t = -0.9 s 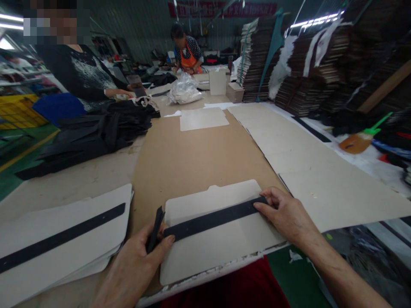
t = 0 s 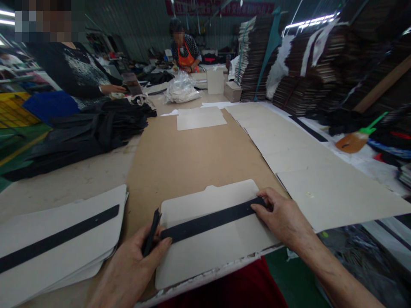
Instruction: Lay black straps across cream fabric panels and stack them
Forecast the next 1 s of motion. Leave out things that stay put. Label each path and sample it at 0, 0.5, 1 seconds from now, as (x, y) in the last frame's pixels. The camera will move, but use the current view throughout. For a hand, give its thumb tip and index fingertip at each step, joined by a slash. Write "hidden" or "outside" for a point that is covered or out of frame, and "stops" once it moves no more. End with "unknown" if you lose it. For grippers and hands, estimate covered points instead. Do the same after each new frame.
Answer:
black strap: (213, 220) (217, 222) (222, 220)
small black thread snips: (152, 233) (152, 241) (165, 233)
left hand: (168, 235)/(164, 232) (166, 243)/(165, 246) (168, 240)/(171, 233)

